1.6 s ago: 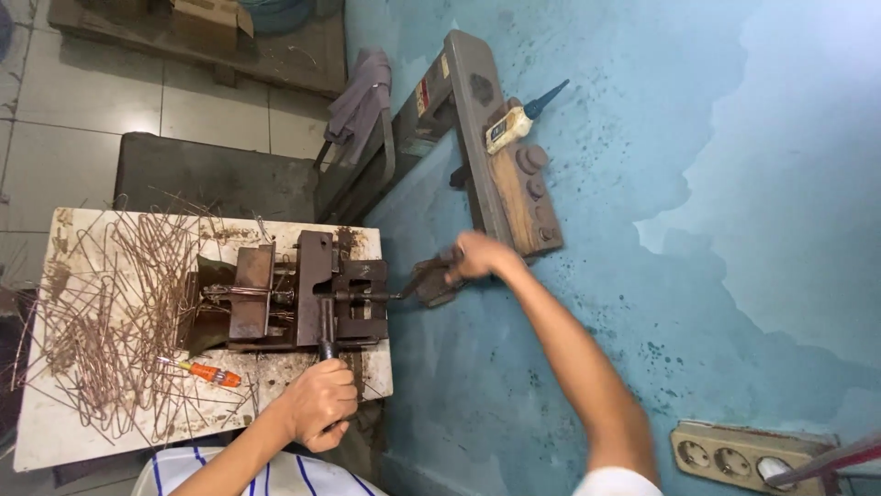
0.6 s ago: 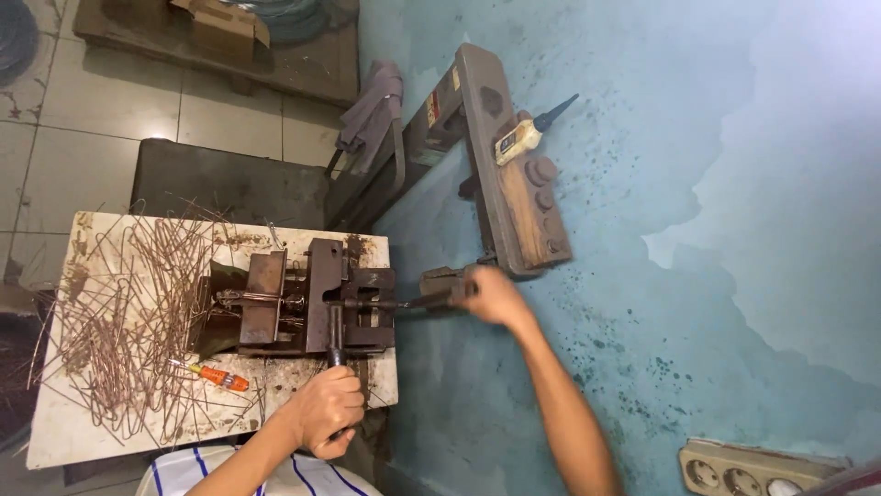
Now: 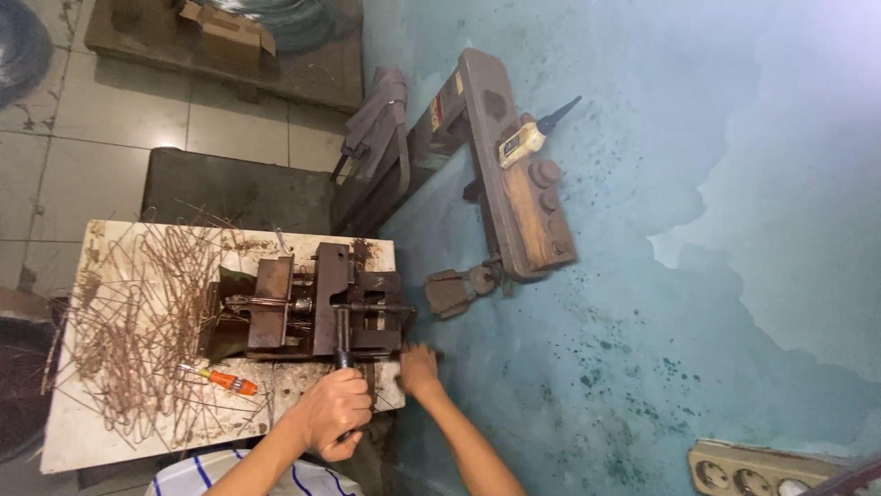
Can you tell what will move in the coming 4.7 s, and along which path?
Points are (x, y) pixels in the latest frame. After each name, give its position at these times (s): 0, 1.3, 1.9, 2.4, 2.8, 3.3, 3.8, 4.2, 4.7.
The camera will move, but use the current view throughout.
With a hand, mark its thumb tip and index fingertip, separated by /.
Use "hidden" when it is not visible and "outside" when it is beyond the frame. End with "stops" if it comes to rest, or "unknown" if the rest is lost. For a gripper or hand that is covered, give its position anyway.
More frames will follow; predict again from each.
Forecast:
metal crank handle: (409, 320) (424, 332) (406, 297) (428, 337) (426, 304) (434, 327) (412, 334) (408, 319) (407, 314)
hinged clamp lever with black handle: (340, 328) (342, 330) (343, 327) (342, 333) (342, 332) (341, 338) (346, 192) (333, 188) (336, 181)
left hand: (354, 438)/(351, 428) (358, 439)/(352, 429) (360, 435)/(356, 428) (358, 442)/(351, 433) (363, 439)/(356, 415) (318, 373)/(335, 306) (328, 201)/(324, 211) (321, 185)/(323, 203) (305, 268)/(291, 262)
right hand: (396, 378)/(405, 354) (442, 391)/(447, 385) (419, 302)/(422, 259) (439, 388)/(458, 385) (462, 294)/(467, 290) (462, 347)/(467, 348) (403, 400)/(415, 387) (412, 328)/(411, 321) (410, 305)/(403, 319)

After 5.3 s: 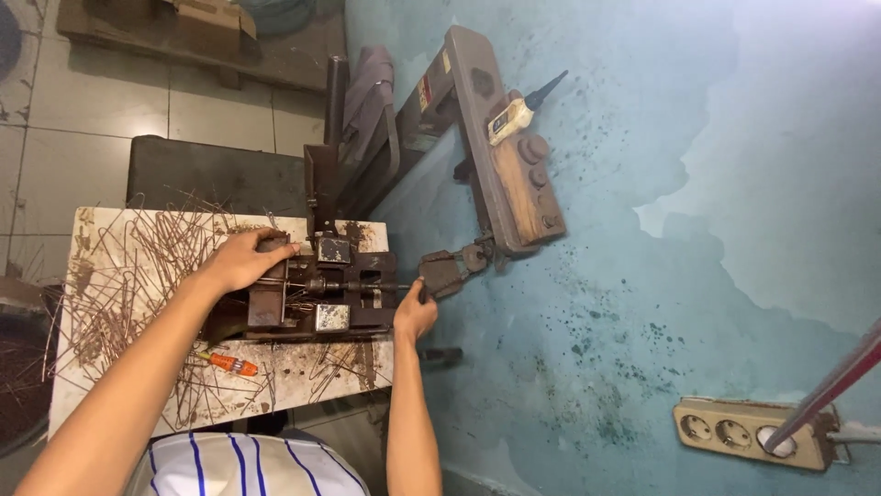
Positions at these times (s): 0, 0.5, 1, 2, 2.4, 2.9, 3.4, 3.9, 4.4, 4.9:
thin bent copper wire: hidden hidden hidden hidden hidden hidden hidden hidden (141, 381) (68, 350)
left hand: (298, 246)/(281, 241) (299, 248)/(280, 243) (227, 220)/(254, 232) (175, 299)/(175, 302) (194, 346)/(177, 313) (183, 340)/(173, 308) (163, 326)/(149, 309) (172, 378)/(165, 364) (160, 395)/(147, 378) (71, 358)/(65, 343)
right hand: (419, 280)/(412, 293) (427, 282)/(418, 283) (295, 322)/(300, 287) (314, 301)/(309, 278) (314, 294)/(315, 281) (309, 293)/(317, 282) (308, 292)/(317, 283) (307, 293)/(317, 284) (305, 293)/(316, 284) (300, 295)/(314, 282)

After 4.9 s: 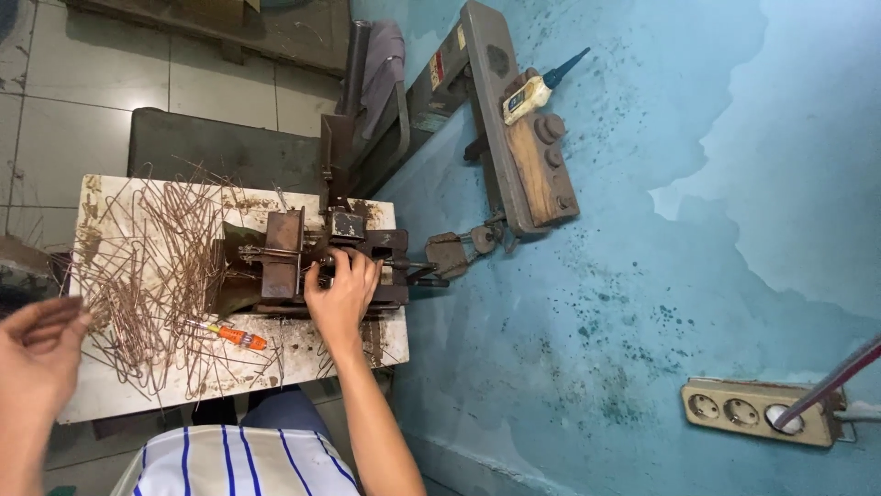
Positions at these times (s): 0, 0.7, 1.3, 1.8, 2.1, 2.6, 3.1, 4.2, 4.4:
thin bent copper wire: (85, 311) (315, 249) (315, 256) (309, 256) (311, 257) (305, 257) stops
left hand: (89, 320)/(82, 304) (272, 262)/(278, 248) (286, 279)/(289, 248) (275, 292)/(279, 250) (276, 294)/(290, 256) (278, 290)/(290, 259) (283, 297)/(290, 262) (299, 290)/(290, 264) (304, 296)/(291, 263)
right hand: (317, 266)/(330, 254) (348, 251)/(352, 242) (352, 256)/(356, 247) (337, 260)/(338, 247) (342, 267)/(333, 250) (347, 279)/(319, 258) (341, 279)/(318, 262) (284, 337)/(304, 298) (320, 305)/(313, 296)

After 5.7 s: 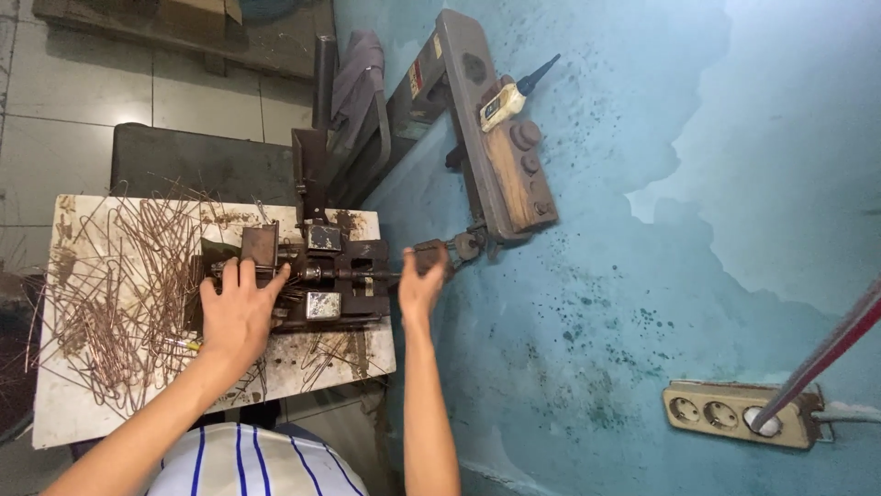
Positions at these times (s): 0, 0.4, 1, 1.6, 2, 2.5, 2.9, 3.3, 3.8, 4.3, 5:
metal crank handle: (399, 278) (399, 282) (402, 283) (399, 282) (398, 279) (398, 278) (397, 279) (403, 280) (395, 296) (420, 271) (398, 295)
hinged clamp lever with black handle: (314, 141) (314, 141) (314, 141) (314, 141) (314, 141) (321, 151) (329, 290) stops
left hand: (270, 319)/(282, 277) (275, 322)/(280, 275) (278, 324)/(270, 267) (281, 319)/(274, 266) (304, 211)/(264, 195) (303, 128)/(313, 155) (314, 326)/(335, 259) (327, 369)/(348, 277) (354, 390)/(348, 383) (346, 391)/(342, 388) (349, 389)/(341, 386)
right hand: (405, 250)/(441, 251) (400, 259)/(404, 277) (396, 264)/(410, 274) (380, 265)/(410, 277) (372, 271)/(410, 282) (372, 269)/(412, 280) (381, 265)/(407, 277) (415, 275)/(400, 270) (382, 340)/(394, 339) (461, 272)/(466, 272) (391, 357)/(397, 339)

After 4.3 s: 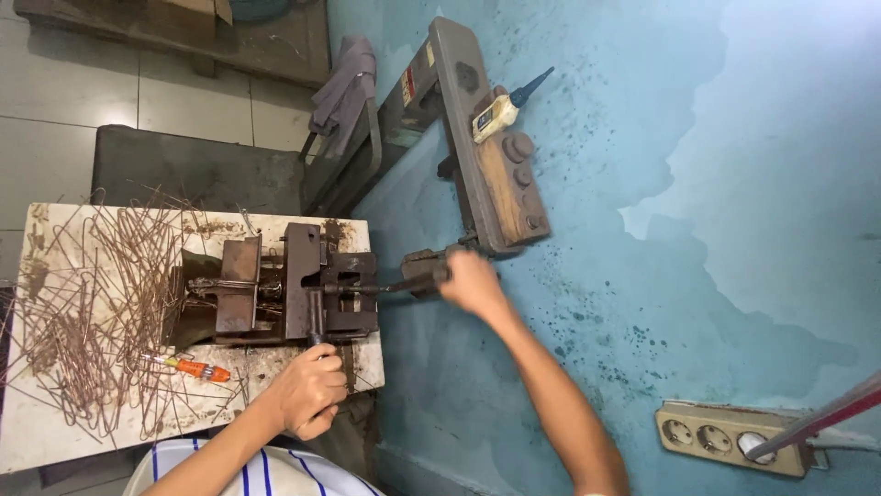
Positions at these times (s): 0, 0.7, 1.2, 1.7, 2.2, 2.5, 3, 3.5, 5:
metal crank handle: (407, 285) (386, 306) (409, 263) (385, 294) (407, 264) (386, 259) (394, 318) (402, 257) (406, 264)
right hand: (450, 287)/(455, 286) (379, 370)/(385, 352) (441, 236)/(445, 226) (372, 341)/(384, 309) (445, 242)/(452, 245) (396, 252)/(394, 219) (399, 394)/(405, 376) (432, 224)/(435, 216) (450, 244)/(450, 241)

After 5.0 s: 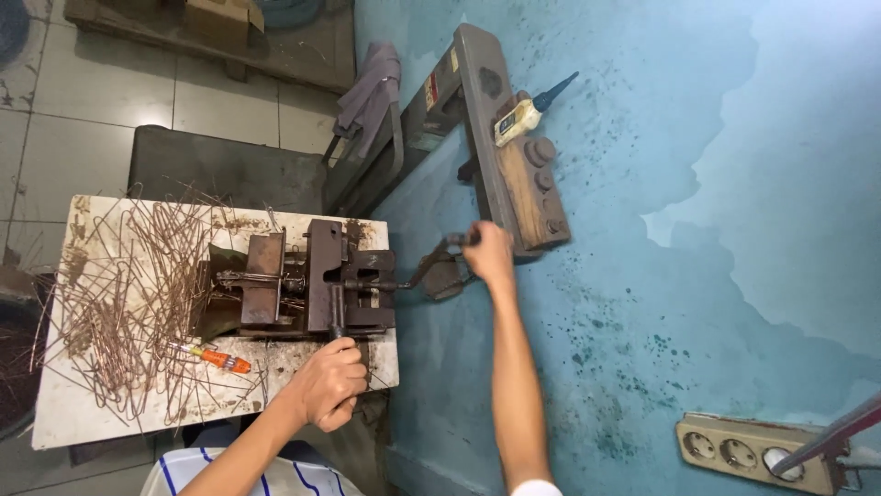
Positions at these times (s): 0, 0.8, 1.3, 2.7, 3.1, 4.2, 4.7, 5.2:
metal crank handle: (425, 265) (406, 259) (402, 304) (403, 296) (406, 292) stops
hinged clamp lever with black handle: (336, 306) (335, 303) (334, 306) (330, 179) (323, 158) stops
left hand: (346, 405)/(343, 400) (345, 404)/(338, 398) (343, 407)/(341, 400) (316, 171)/(305, 183) (319, 156)/(304, 177) (304, 297)/(272, 223) (185, 266)/(164, 264) (185, 310)/(166, 281)
right hand: (469, 247)/(470, 244) (411, 253)/(419, 222) (389, 353)/(405, 334) (416, 313)/(404, 306) (404, 275)/(408, 282) (430, 277)/(424, 276) stops

